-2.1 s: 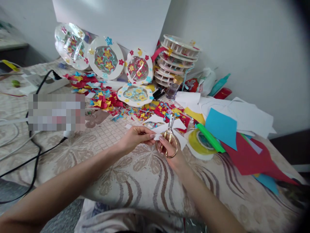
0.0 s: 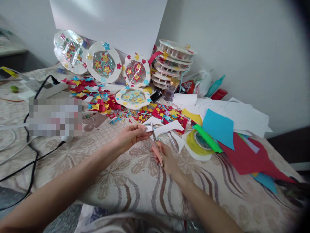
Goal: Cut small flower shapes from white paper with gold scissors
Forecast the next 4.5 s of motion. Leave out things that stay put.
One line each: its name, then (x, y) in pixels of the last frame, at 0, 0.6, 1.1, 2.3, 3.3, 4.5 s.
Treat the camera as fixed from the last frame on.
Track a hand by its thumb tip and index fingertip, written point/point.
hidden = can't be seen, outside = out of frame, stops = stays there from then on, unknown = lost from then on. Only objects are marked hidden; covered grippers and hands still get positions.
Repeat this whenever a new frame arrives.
gold scissors: (156, 142) (156, 143) (157, 140) (158, 153) (152, 160) (150, 167)
small folded white paper piece: (149, 128) (148, 128) (146, 127) hidden (128, 124) (143, 128)
left hand: (147, 129)/(148, 129) (147, 129)/(147, 129) (144, 126)/(144, 126) (127, 119)/(127, 120) (128, 126)/(130, 123) (145, 128)/(141, 132)
right hand: (152, 142)/(152, 152) (151, 143)/(154, 154) (154, 140)/(156, 152) (156, 159)/(164, 161) (152, 168)/(158, 164) (173, 138)/(174, 144)

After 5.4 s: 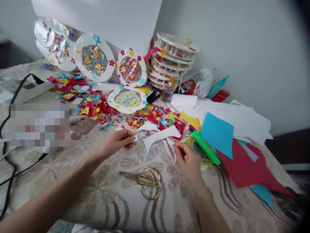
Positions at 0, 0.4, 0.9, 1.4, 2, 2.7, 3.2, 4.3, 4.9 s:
small folded white paper piece: (136, 138) (136, 141) (142, 148) (143, 149) (144, 151) hidden hidden (132, 134) (136, 142)
long white paper strip: (162, 135) (162, 135) (160, 137) (162, 135) (161, 123) (149, 139) (147, 144) (164, 145) (165, 144)
left hand: (137, 138)/(135, 139) (139, 142)/(135, 141) (144, 149)/(141, 148) (141, 147)/(137, 146) (144, 153)/(143, 150) (131, 132)/(128, 133) (129, 130)/(126, 131) (132, 134)/(130, 134) (139, 143)/(136, 141)
right hand: (176, 148)/(174, 147) (179, 142)/(177, 141) (169, 135)/(177, 126) (178, 130)/(183, 125) (152, 142)/(151, 138) (163, 144)/(160, 143) (169, 145)/(165, 139) (160, 141)/(163, 140) (162, 140)/(163, 139)

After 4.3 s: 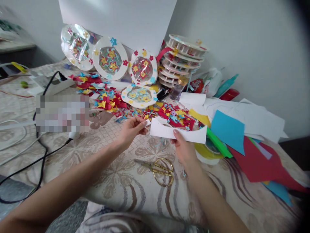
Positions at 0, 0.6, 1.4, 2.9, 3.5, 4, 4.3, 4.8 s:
small folded white paper piece: (148, 123) (151, 131) (150, 126) (156, 135) stops
long white paper strip: (178, 134) (178, 133) (174, 134) (179, 136) (180, 139) stops
left hand: (148, 122)/(145, 124) (155, 131)/(150, 130) (151, 125)/(151, 124) (159, 135)/(155, 136) stops
right hand: (174, 130)/(176, 130) (176, 129)/(176, 129) (172, 132)/(173, 132) (167, 133)/(166, 131) (161, 137)/(161, 134) stops

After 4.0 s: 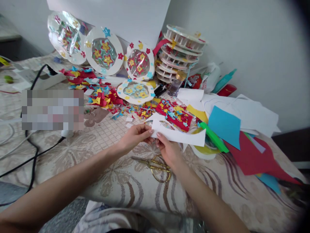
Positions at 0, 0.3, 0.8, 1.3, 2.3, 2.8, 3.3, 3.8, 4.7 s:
gold scissors: (153, 165) (153, 165) (153, 165) (153, 165) (153, 165) (155, 163) (161, 135) (155, 140) (153, 139)
small folded white paper piece: (155, 134) (154, 134) (154, 134) (153, 133) (144, 119) (141, 115) (135, 109) (146, 120) (147, 123)
long white paper strip: (178, 137) (177, 137) (177, 137) (176, 137) (166, 116) (164, 108) (155, 95) (167, 110) (168, 117)
left hand: (155, 131)/(153, 135) (155, 132)/(154, 134) (155, 132)/(153, 134) (154, 128)/(153, 135) (145, 119)/(142, 120) (141, 114)/(138, 115) (134, 107)/(132, 109) (146, 119)/(142, 121) (149, 122)/(146, 123)
right hand: (157, 134)/(159, 130) (159, 132)/(159, 132) (157, 134)/(159, 131) (157, 133)/(160, 129) (159, 141)/(159, 141) (170, 174)/(160, 165) (158, 146)/(159, 141) (155, 146)/(150, 148) (154, 144)/(151, 150)

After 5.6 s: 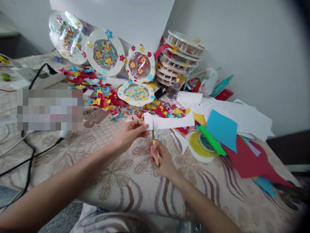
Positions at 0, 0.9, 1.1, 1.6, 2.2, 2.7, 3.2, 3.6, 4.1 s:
gold scissors: (155, 142) (154, 140) (157, 138) (159, 137) (168, 134) (168, 135) (170, 136) (172, 137) (162, 148)
small folded white paper piece: (149, 127) (149, 129) (152, 132) (152, 132) (156, 142) (155, 142) (155, 137) (149, 129) (149, 131)
long white paper strip: (170, 122) (167, 125) (169, 129) (166, 132) stops
small white paper rectangle: hidden hidden hidden (152, 124) (159, 134) (159, 133) (161, 132) (154, 122) (156, 126)
left hand: (151, 126)/(147, 128) (150, 128)/(146, 128) (153, 131)/(148, 132) (152, 131)/(148, 132) (159, 142)/(155, 142) (157, 140)/(154, 141) (158, 140)/(156, 139) (150, 130)/(147, 128) (152, 133)/(148, 126)
right hand: (151, 144)/(152, 152) (151, 140)/(153, 151) (154, 138)/(153, 148) (158, 137)/(154, 147) (160, 136)/(161, 140) (158, 140)/(160, 143) (159, 137)/(161, 141) (171, 140)/(164, 144) (161, 152)/(159, 158)

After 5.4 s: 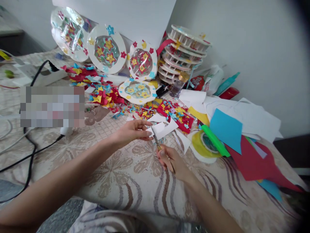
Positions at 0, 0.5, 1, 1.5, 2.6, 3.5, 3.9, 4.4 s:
gold scissors: (159, 147) (158, 148) (158, 148) (166, 147) (167, 134) stops
small white paper rectangle: (158, 128) (156, 130) (155, 131) (152, 139) (156, 136) (156, 139) (156, 136) (155, 140)
left hand: (152, 134)/(153, 126) (150, 137)/(152, 132) (150, 137)/(152, 132) (148, 133)/(151, 127) (145, 132)/(143, 129) (155, 138)/(153, 135) (154, 134)/(151, 131) (154, 137)/(154, 133)
right hand: (158, 150)/(160, 159) (155, 151)/(161, 161) (156, 150)/(159, 160) (167, 148)/(164, 161) (158, 138)/(160, 138) (158, 139)/(157, 140) (160, 137)/(159, 137) (159, 140)/(159, 140)

